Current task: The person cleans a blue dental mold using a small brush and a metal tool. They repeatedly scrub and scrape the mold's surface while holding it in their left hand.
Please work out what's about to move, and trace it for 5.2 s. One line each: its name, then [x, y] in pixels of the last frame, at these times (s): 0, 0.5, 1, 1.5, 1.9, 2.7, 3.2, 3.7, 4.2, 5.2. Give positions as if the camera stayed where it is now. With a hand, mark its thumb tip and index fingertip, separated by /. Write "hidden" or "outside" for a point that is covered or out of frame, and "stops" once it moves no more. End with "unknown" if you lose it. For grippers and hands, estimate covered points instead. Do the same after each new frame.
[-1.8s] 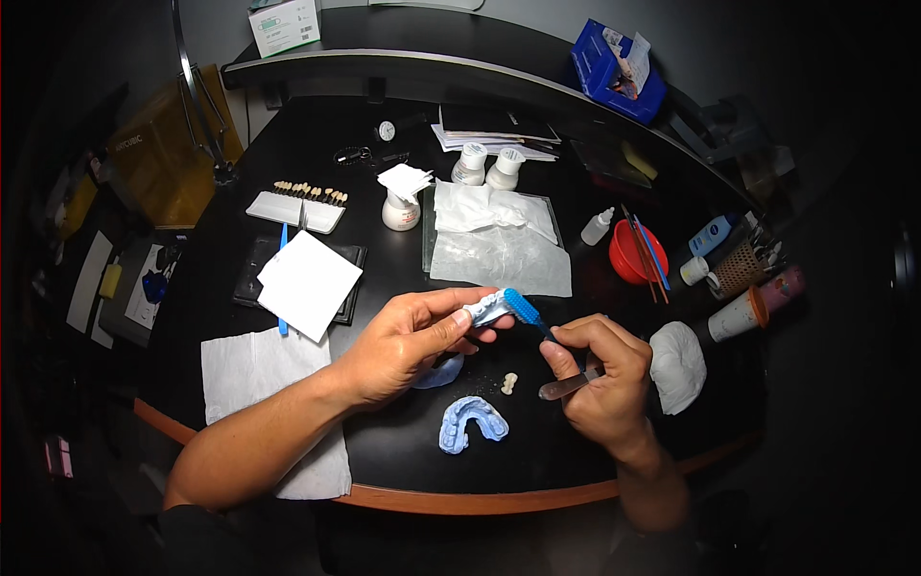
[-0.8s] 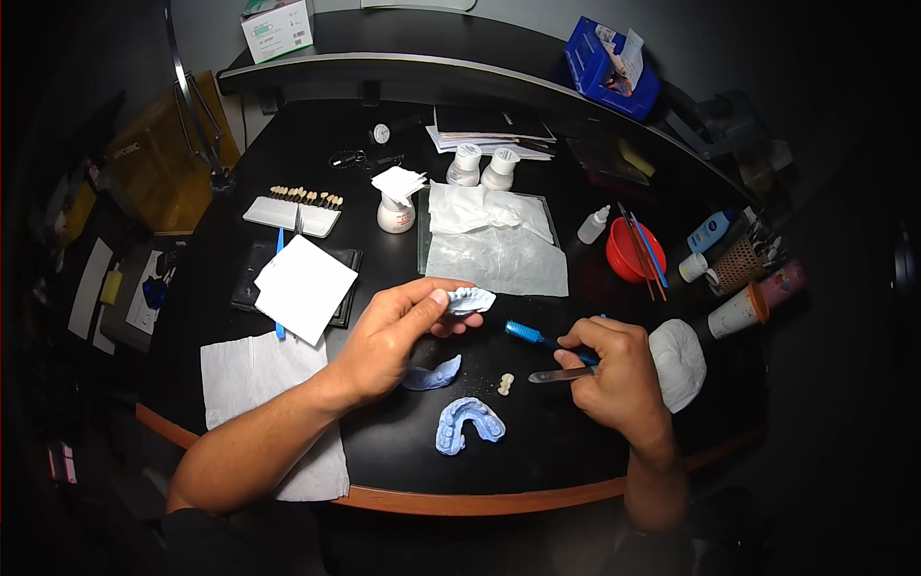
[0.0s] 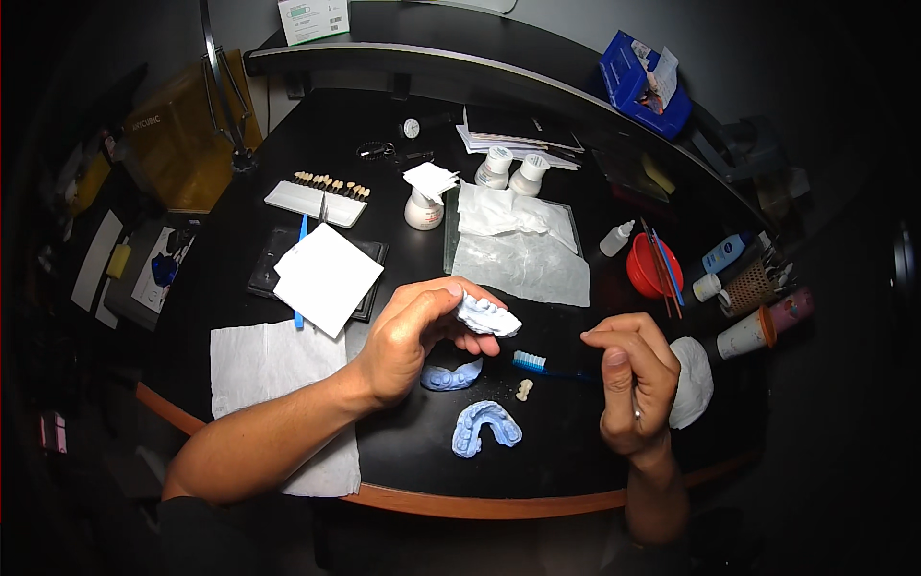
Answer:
pale blue partial dental mold: [488, 317] [491, 333] [500, 354] [509, 352] [520, 350] [524, 356] [515, 360] [513, 369] [512, 372] [507, 377]
metal scalpel: [636, 412] [640, 395] [590, 414] [590, 411] [605, 411] [602, 407] [601, 412] [602, 419] [601, 424] [596, 431]
left hand: [452, 284]/[497, 313] [457, 305]/[504, 330] [487, 315]/[510, 354] [499, 314]/[525, 352] [510, 324]/[532, 329] [514, 339]/[535, 337] [512, 326]/[528, 346] [511, 333]/[527, 357] [513, 337]/[528, 360] [513, 348]/[525, 365]
right hand: [598, 347]/[589, 342] [707, 395]/[588, 370] [536, 399]/[550, 382] [538, 388]/[547, 377] [552, 386]/[567, 382] [550, 382]/[565, 380] [547, 389]/[562, 394] [545, 399]/[560, 400] [545, 405]/[558, 406] [537, 415]/[547, 413]

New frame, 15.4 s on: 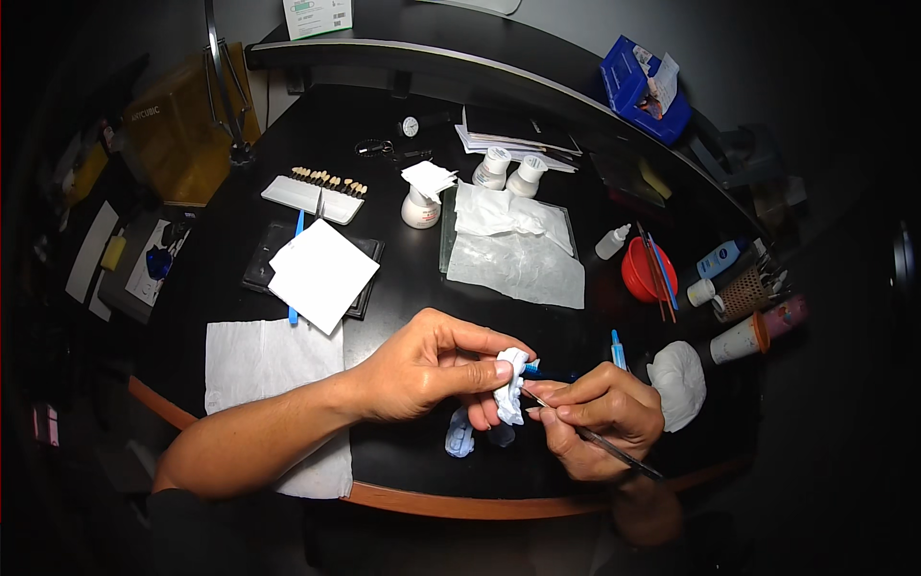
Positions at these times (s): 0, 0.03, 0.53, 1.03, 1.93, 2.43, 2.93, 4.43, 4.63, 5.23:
pale blue partial dental mold: [511, 386] [511, 386] [509, 391] [509, 386] [511, 387] [508, 384] [505, 387] [505, 398] [503, 364] [477, 333]
metal scalpel: [590, 435] [590, 435] [586, 440] [585, 440] [586, 436] [581, 447] [585, 449] [586, 453] [606, 429] [585, 412]
left hand: [507, 367]/[533, 355] [507, 367]/[533, 355] [506, 376]/[533, 359] [506, 377]/[531, 357] [507, 379]/[533, 356] [505, 374]/[531, 356] [504, 367]/[529, 361] [507, 377]/[533, 371] [499, 376]/[521, 349] [484, 332]/[502, 302]
right hand: [540, 409]/[558, 408] [542, 408]/[558, 407] [538, 418]/[556, 417] [537, 415]/[550, 415] [537, 411]/[556, 410] [530, 415]/[542, 416] [531, 420]/[543, 422] [535, 423]/[548, 427] [560, 403]/[575, 406] [562, 378]/[556, 367]

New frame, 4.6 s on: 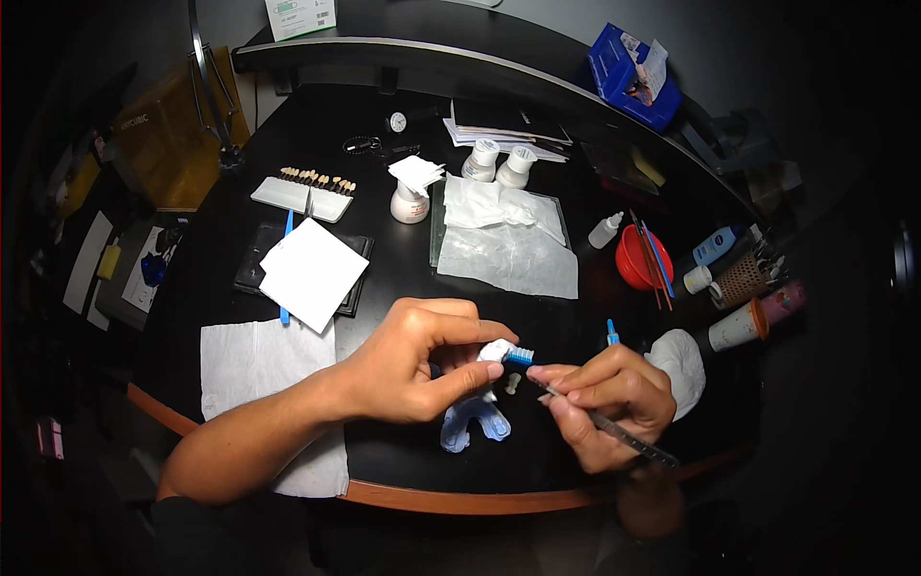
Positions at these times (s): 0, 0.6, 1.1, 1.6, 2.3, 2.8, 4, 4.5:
pale blue partial dental mold: [494, 357] [466, 326] [479, 340] [471, 331] [474, 333] [480, 329] [478, 333] [481, 323]
blue toothbrush: [530, 360] [548, 366] [522, 360] [540, 349] [538, 351] [536, 352] [537, 360] [562, 332]
metal scalpel: [602, 422] [580, 404] [566, 392] [583, 381] [570, 388] [572, 388] [571, 394] [593, 378]
left hand: [490, 370]/[512, 341] [472, 325]/[490, 293] [490, 385]/[499, 311] [488, 372]/[495, 305] [488, 379]/[495, 311] [490, 372]/[502, 301] [488, 373]/[497, 304] [487, 362]/[500, 287]
right hand: [553, 396]/[568, 399] [556, 368]/[549, 357] [556, 373]/[528, 345] [563, 370]/[542, 342] [558, 363]/[546, 337] [554, 363]/[543, 337] [553, 367]/[543, 345] [561, 345]/[562, 327]

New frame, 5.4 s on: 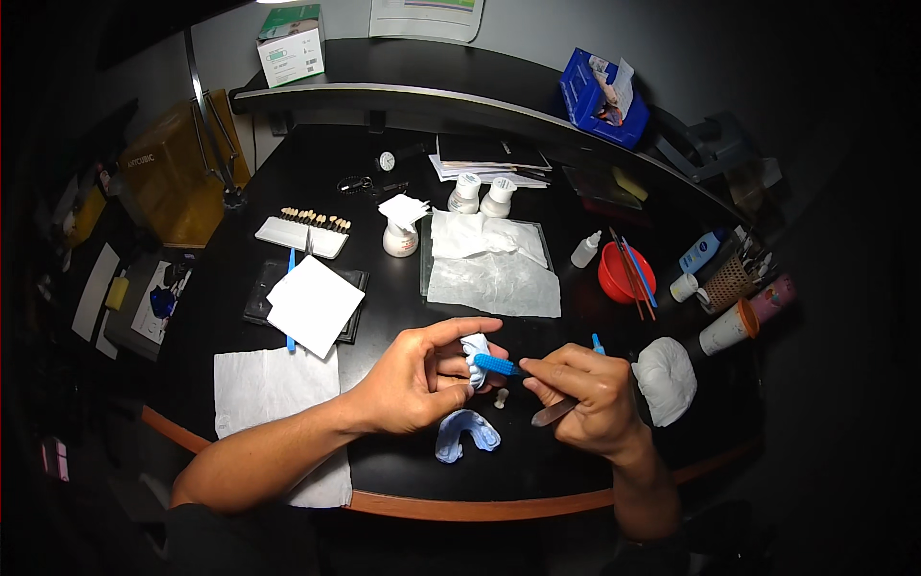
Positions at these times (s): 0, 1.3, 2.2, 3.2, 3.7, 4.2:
pale blue partial dental mold: [475, 357] [446, 331] [468, 368] [474, 379] stops
metal scalpel: [563, 408] [568, 391] [568, 405] [546, 441] [538, 444] [547, 433]
left hand: [462, 391]/[499, 325] [466, 357]/[458, 319] [486, 385]/[463, 363] [496, 400]/[473, 369] [494, 398]/[482, 365] [486, 399]/[494, 358]
right hand: [524, 385]/[521, 366] [542, 374]/[546, 379] [624, 435]/[546, 384] [509, 415]/[524, 411] [505, 423]/[521, 420] [510, 410]/[524, 402]

